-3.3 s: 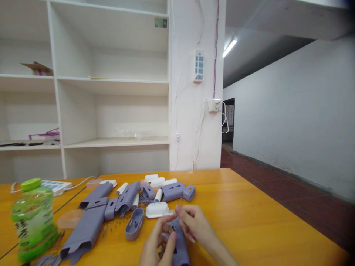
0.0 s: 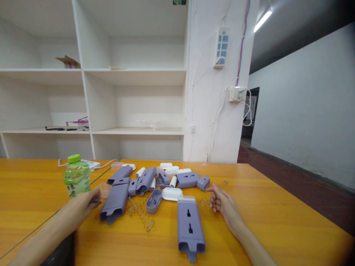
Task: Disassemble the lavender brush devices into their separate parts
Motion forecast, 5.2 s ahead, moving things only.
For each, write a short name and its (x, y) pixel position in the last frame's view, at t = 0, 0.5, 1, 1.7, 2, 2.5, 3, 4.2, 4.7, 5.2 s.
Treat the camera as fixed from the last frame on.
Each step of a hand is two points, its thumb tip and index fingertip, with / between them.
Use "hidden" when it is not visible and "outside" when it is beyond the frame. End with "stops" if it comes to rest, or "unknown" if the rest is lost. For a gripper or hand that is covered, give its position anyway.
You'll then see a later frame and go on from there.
metal coil spring: (220, 185) (230, 194) (207, 210) (200, 210) (200, 208) (202, 208) (206, 211) (209, 214) (208, 216) (202, 209)
flat lavender oval plate: (95, 201) (190, 203) (183, 196) (183, 192) (183, 192) (183, 193) (184, 194) (186, 199) (186, 200) (183, 194)
left hand: (97, 202)/(96, 204) (193, 192)/(188, 190) (182, 198)/(183, 186) (181, 195)/(185, 185) (183, 198)/(185, 185) (184, 199)/(186, 185) (184, 199)/(187, 186) (187, 198)/(191, 194) (189, 200)/(191, 194) (182, 192)/(183, 188)
right hand: (213, 185)/(210, 191) (210, 184)/(212, 194) (184, 208)/(184, 201) (188, 204)/(186, 192) (185, 202)/(185, 194) (185, 199)/(185, 196) (185, 194)/(185, 195) (191, 203)/(187, 198) (189, 203)/(185, 198) (188, 203)/(185, 189)

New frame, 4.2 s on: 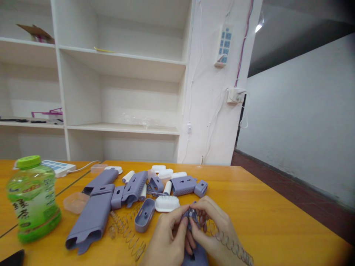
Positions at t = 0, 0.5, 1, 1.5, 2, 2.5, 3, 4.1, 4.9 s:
metal coil spring: (221, 236) (221, 239) (212, 230) (214, 237) (184, 195) (196, 184) hidden (181, 215) (182, 215)
flat lavender oval plate: (190, 215) (190, 217) (186, 209) (184, 208) (183, 210) (198, 209) (204, 217) (200, 240) (200, 241)
hollow lavender oval cap: (145, 214) (145, 214) (145, 214) (145, 214) (145, 214) (150, 208) (155, 201) (158, 189) (159, 190)
left hand: (192, 216)/(193, 206) (195, 218)/(194, 207) (185, 207)/(184, 199) (184, 210)/(187, 205) (183, 201)/(180, 202) (156, 199)/(157, 201) (161, 201)/(156, 190) (155, 184)/(158, 180) (158, 184)/(158, 182)
right hand: (195, 220)/(191, 214) (194, 221)/(189, 214) (192, 221)/(189, 202) (191, 221)/(187, 206) (188, 223)/(191, 195) (191, 208)/(191, 202) (192, 209)/(196, 220) (187, 227)/(197, 241) (187, 228)/(197, 241)

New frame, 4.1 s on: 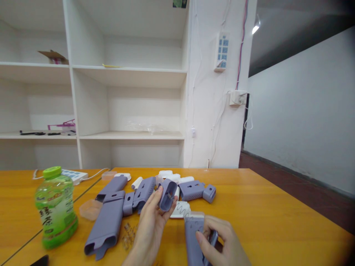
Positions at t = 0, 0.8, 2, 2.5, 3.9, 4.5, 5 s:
metal coil spring: (191, 220) (192, 220) (194, 223) (193, 221) (203, 223) (202, 225) (199, 223)
flat lavender oval plate: (211, 245) (211, 246) (212, 245) (211, 243) (249, 245) (248, 242) (247, 246)
hollow lavender oval cap: (168, 195) (169, 196) (170, 197) (171, 196) (195, 212) (197, 215) (197, 216)
left hand: (165, 190)/(167, 186) (167, 189)/(167, 188) (168, 190)/(167, 189) (169, 190)/(168, 189) (191, 208)/(186, 213) (192, 209)/(183, 220) (192, 209)/(182, 219)
right hand: (198, 232)/(208, 246) (198, 232)/(209, 246) (198, 233)/(209, 246) (197, 231)/(206, 243) (199, 223)/(197, 220) (201, 226)/(197, 224) (199, 227)/(197, 223)

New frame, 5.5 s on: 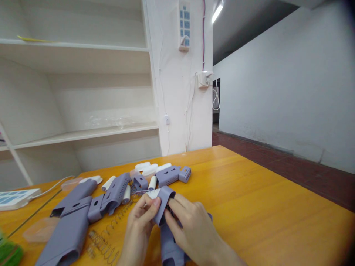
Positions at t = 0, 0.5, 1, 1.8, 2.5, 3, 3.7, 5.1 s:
metal coil spring: (169, 210) (179, 214) (174, 209) (164, 201) (184, 180) (171, 187) (157, 201) (155, 199)
flat lavender oval plate: (210, 217) hidden hidden hidden (195, 172) (172, 164) (140, 187) (144, 183)
hollow lavender oval cap: (163, 205) (167, 208) (158, 201) (153, 197) (158, 197) (169, 212) (173, 228) (170, 214)
left hand: (160, 199)/(152, 213) (165, 202)/(155, 216) (156, 196)/(149, 210) (148, 191)/(144, 205) (156, 195)/(155, 187) (182, 216)/(170, 201) (144, 190)/(148, 177) (144, 189)/(144, 184)
right hand: (168, 211)/(166, 213) (165, 208)/(160, 210) (166, 209)/(164, 211) (163, 209)/(159, 202) (175, 187)/(170, 178) (162, 200)/(160, 197) (160, 214)/(160, 219) (162, 209)/(168, 207)

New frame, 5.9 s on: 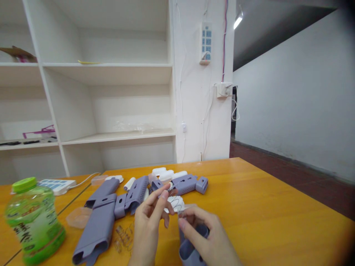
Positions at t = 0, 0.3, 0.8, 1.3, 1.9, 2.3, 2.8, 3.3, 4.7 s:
metal coil spring: (177, 205) (189, 222) (192, 229) (194, 237) (194, 237) (193, 236) (191, 237) (182, 238) (182, 211)
flat lavender oval plate: (171, 185) (182, 195) (189, 203) (189, 202) (190, 203) (190, 203) (190, 204) (180, 199) (179, 183)
hollow lavender oval cap: (194, 246) (207, 255) (205, 258) outside outside outside outside outside (184, 236)
left hand: (169, 192)/(171, 185) (176, 197)/(180, 191) (187, 206)/(189, 201) (186, 205)/(188, 200) (183, 205)/(191, 201) (183, 205)/(189, 199) (184, 207)/(188, 200) (178, 202)/(180, 197) (177, 181)/(181, 179)
right hand: (179, 220)/(179, 223) (188, 207)/(182, 223) (190, 207)/(179, 219) (185, 210)/(182, 215) (189, 208)/(181, 223) (191, 208)/(182, 221) (192, 206)/(184, 222) (189, 210)/(183, 205) (177, 254)/(177, 222)

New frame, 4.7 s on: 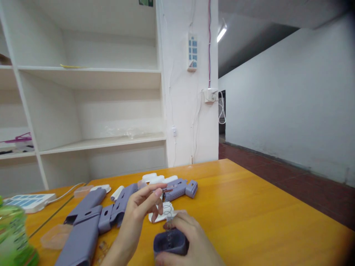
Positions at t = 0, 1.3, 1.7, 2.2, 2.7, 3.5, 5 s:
metal coil spring: (168, 219) (161, 174) (162, 174) (149, 175) (161, 175) (164, 171) (171, 163)
flat lavender oval plate: (165, 191) (159, 154) (159, 152) (153, 156) (160, 159) (166, 150) (167, 149)
hollow lavender oval cap: (170, 245) (167, 190) (166, 193) (149, 198) (161, 193) (162, 190) (172, 183)
left hand: (163, 189)/(168, 186) (157, 157)/(160, 154) (157, 154)/(162, 154) (150, 153)/(152, 157) (158, 160)/(158, 145) (172, 156)/(172, 151) (175, 164)/(171, 156)
right hand: (162, 265)/(163, 230) (152, 160)/(154, 167) (153, 159)/(155, 166) (159, 153)/(160, 155) (163, 162)/(163, 154) (170, 151)/(171, 148) (174, 148)/(174, 145)

